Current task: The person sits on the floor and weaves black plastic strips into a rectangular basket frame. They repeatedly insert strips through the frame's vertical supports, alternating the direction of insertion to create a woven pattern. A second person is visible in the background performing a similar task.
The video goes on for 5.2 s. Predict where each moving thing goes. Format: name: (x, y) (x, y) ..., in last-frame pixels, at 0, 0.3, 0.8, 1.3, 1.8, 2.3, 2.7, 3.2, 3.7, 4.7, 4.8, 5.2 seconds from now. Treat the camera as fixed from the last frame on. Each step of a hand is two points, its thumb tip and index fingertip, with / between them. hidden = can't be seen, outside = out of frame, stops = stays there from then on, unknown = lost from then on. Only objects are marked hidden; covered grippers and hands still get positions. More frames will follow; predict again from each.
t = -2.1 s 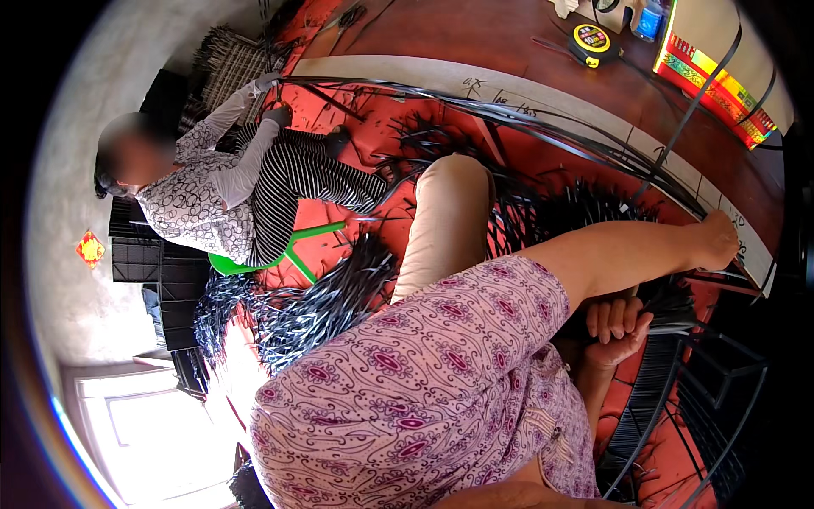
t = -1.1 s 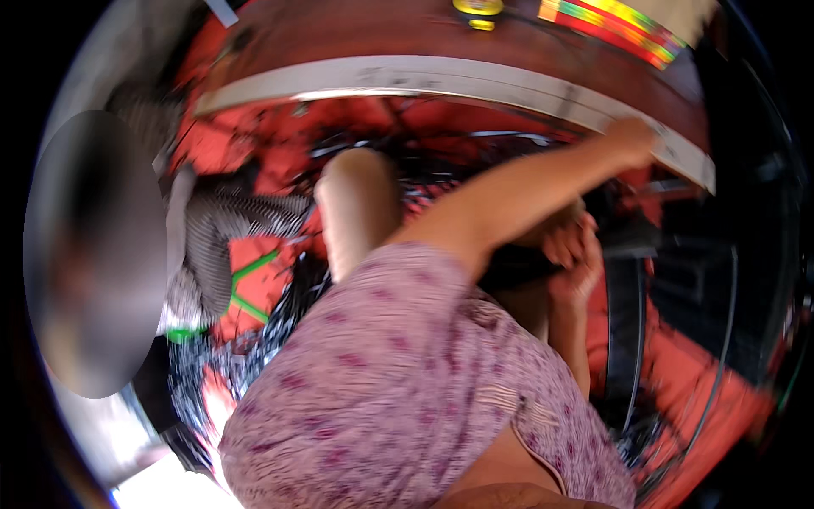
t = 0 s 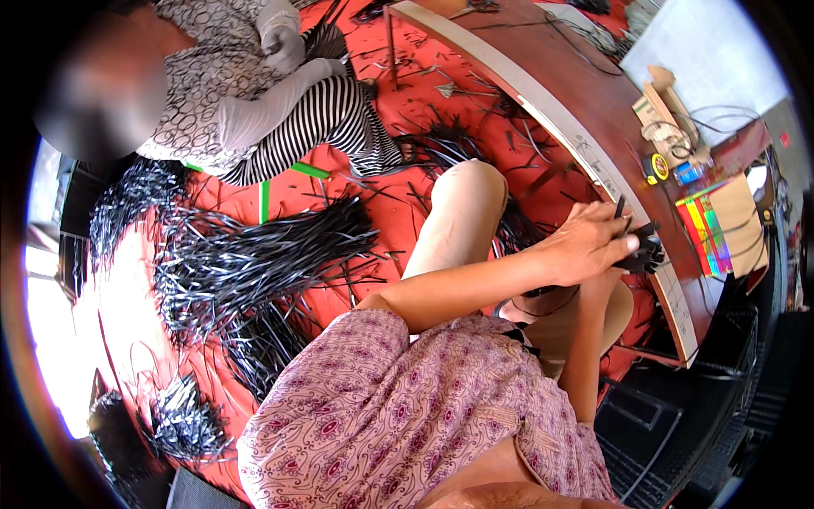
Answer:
thick bundle of black plastic strips: (617, 261) (590, 275) (578, 263) (574, 273) (581, 276) (590, 294) (597, 337) (597, 347) (592, 354) (596, 359) (607, 351) (644, 280)
thin bunch of long black plastic strips: hidden hidden (350, 55) (349, 57) (397, 36) (512, 177) (575, 217) (611, 246) (604, 208) (575, 198) (577, 217) (587, 245)
left hand: (626, 248)/(631, 229) (494, 210)/(492, 202) (357, 195)/(316, 180) (333, 92)/(314, 72) (411, 38)/(416, 43) (648, 324)/(632, 311) (665, 463)/(654, 458) (687, 343)/(673, 338) (664, 331)/(658, 327) (664, 335)/(663, 333) (664, 336)/(663, 333) (668, 241)/(658, 261)
right hand: (602, 226)/(600, 217) (629, 248)/(616, 240) (626, 228)/(613, 250) (624, 234)/(613, 260) (629, 237)/(616, 264) (658, 270)/(643, 290) (647, 339)/(628, 349) (629, 347)/(621, 346) (627, 358)/(620, 356) (634, 357)/(627, 356) (643, 353)/(637, 351) (642, 258)/(647, 257)

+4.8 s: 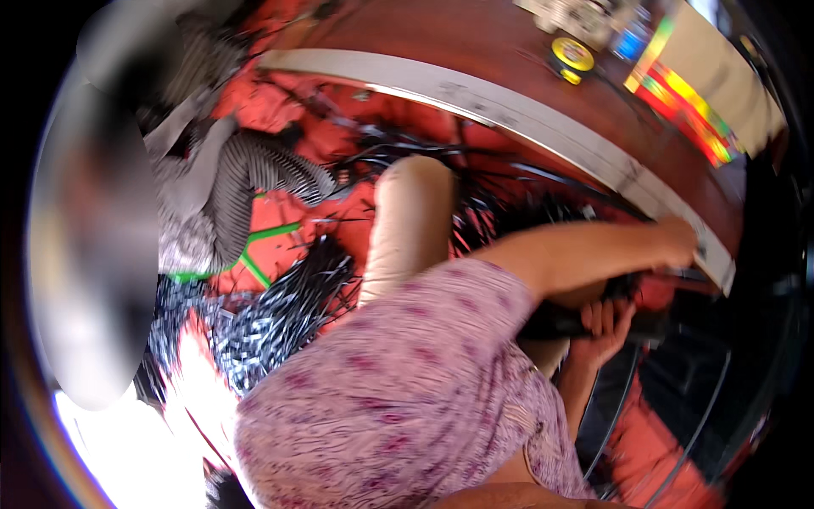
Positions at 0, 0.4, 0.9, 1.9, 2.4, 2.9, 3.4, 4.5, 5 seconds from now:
thick bundle of black plastic strips: (579, 321) (578, 222) (485, 202) (519, 314) (527, 306) (554, 318) hidden (553, 318) (552, 321)
thin bunch of long black plastic strips: (509, 163) (481, 213) (363, 222) hidden hidden hidden hidden hidden hidden
thin bunch of long black plastic strips: hidden hidden hidden (199, 89) (179, 54) (284, 105) (284, 138) (326, 142) (326, 144)
left hand: (679, 261)/(679, 255) (594, 151)/(596, 184) (449, 173)/(450, 179) (207, 131)/(199, 120) (197, 106)/(210, 116) (331, 211)/(345, 225) (346, 239)/(350, 264) (419, 294)/(418, 290) (422, 295)/(418, 297)
right hand: (636, 308)/(622, 311) (559, 196)/(572, 187) (436, 203)/(459, 163) (591, 269)/(571, 300) (595, 265)/(575, 291) (623, 288)/(603, 311) unknown

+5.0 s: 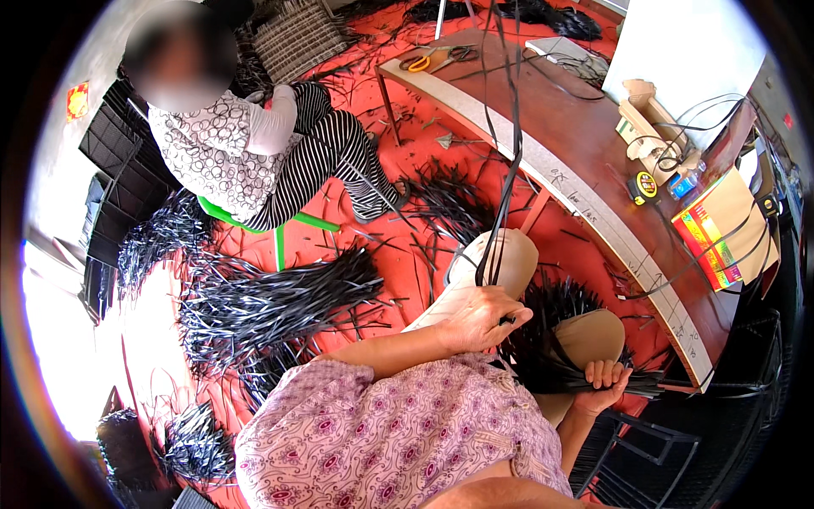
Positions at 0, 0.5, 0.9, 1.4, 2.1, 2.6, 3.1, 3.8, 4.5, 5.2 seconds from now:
thin bunch of long black plastic strips: (514, 172) (510, 174) (513, 174) (511, 174) (509, 174) (508, 174) (506, 176) (498, 177) (498, 180) (493, 211)
left hand: (527, 317)/(514, 320) (524, 319)/(516, 319) (515, 325)/(518, 320) (526, 317)/(513, 321) (525, 315)/(513, 318) (523, 317)/(513, 319) (520, 317)/(510, 319) (502, 328)/(508, 319) (502, 330)/(512, 320) (505, 308)/(496, 313)
right hand: (634, 368)/(616, 382) (635, 367)/(617, 380) (636, 367)/(617, 381) (635, 366)/(617, 381) (635, 366)/(617, 381) (635, 367)/(618, 381) (633, 366)/(617, 382) (638, 364)/(618, 379) (626, 361)/(621, 356) (617, 361)/(617, 354)

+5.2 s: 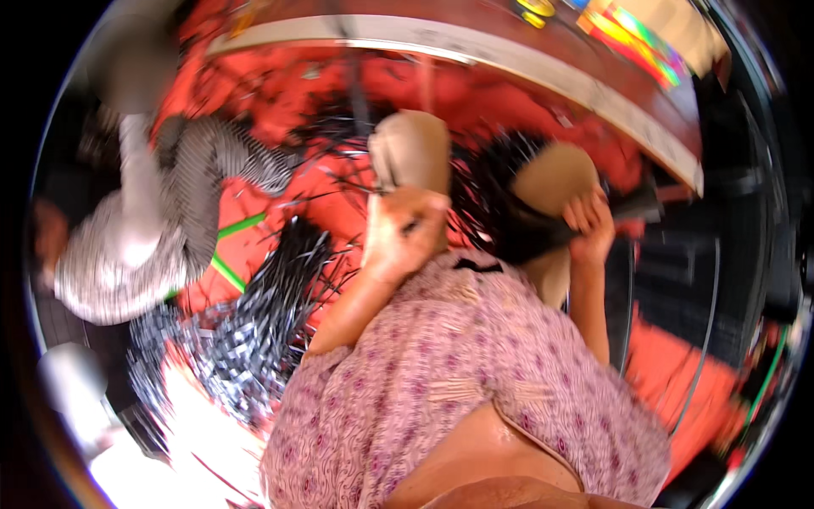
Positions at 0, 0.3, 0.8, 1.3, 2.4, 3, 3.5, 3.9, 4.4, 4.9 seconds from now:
thin bunch of long black plastic strips: (359, 108) (373, 90) (374, 93) (365, 96) (363, 70) (315, 80) (354, 49) (383, 57) (378, 64) (380, 66)
left hand: (438, 202)/(433, 212) (432, 191)/(407, 219) (435, 194)/(411, 219) (435, 196)/(418, 220) (463, 204)/(455, 207) (406, 171)/(396, 193) (451, 188)/(445, 190) (489, 213)/(475, 217) (482, 208)/(473, 211) (483, 206)/(472, 211)
right hand: (599, 198)/(595, 190) (599, 204)/(597, 197) (607, 201)/(597, 197) (613, 197)/(598, 204) (622, 196)/(606, 207) stops

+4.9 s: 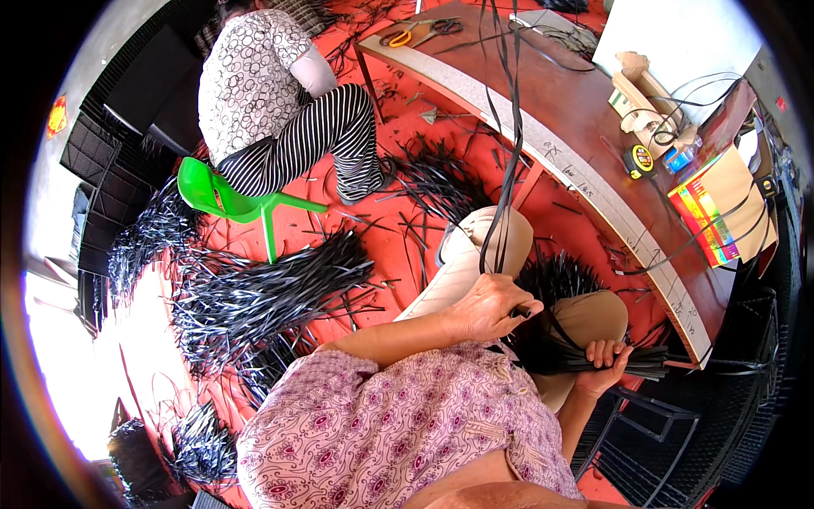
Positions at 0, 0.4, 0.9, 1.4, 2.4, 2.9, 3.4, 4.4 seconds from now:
thick bundle of black plastic strips: (579, 358) (580, 358) (580, 357) (581, 358) (580, 336) (560, 326) stops
thin bunch of long black plastic strips: (514, 163) (516, 166) (515, 168) (516, 166) (468, 186) (485, 146) (513, 148) (503, 145)
left hand: (535, 311)/(524, 311) (521, 319)/(531, 310) (535, 313)/(526, 311) (536, 314)/(524, 313) (508, 310)/(500, 304) (496, 311)/(508, 301) (521, 314)/(529, 308) (512, 310)/(518, 302)
right hand: (635, 348)/(619, 352) (635, 348)/(619, 353) (635, 347)/(620, 353) (636, 346)/(620, 352) (611, 303)/(608, 317) (600, 296)/(592, 306) (599, 304)/(593, 304) (600, 304)/(594, 304)

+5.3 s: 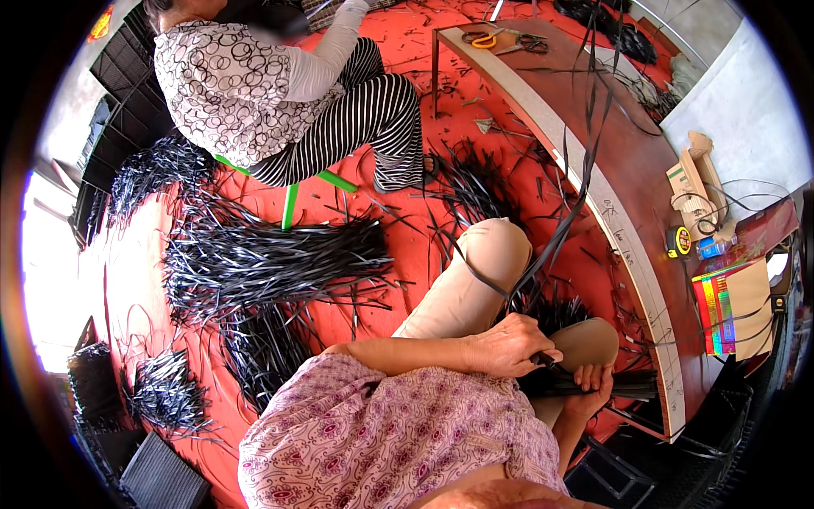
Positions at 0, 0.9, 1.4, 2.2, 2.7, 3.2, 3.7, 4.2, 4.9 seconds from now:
left hand: (542, 363)/(550, 357) (547, 360)/(534, 355) (542, 360)/(538, 355) (534, 362)/(533, 355) (540, 359)/(529, 354) (530, 361)/(531, 355) (532, 361)/(531, 354) (535, 359)/(534, 352) (524, 362)/(539, 354)

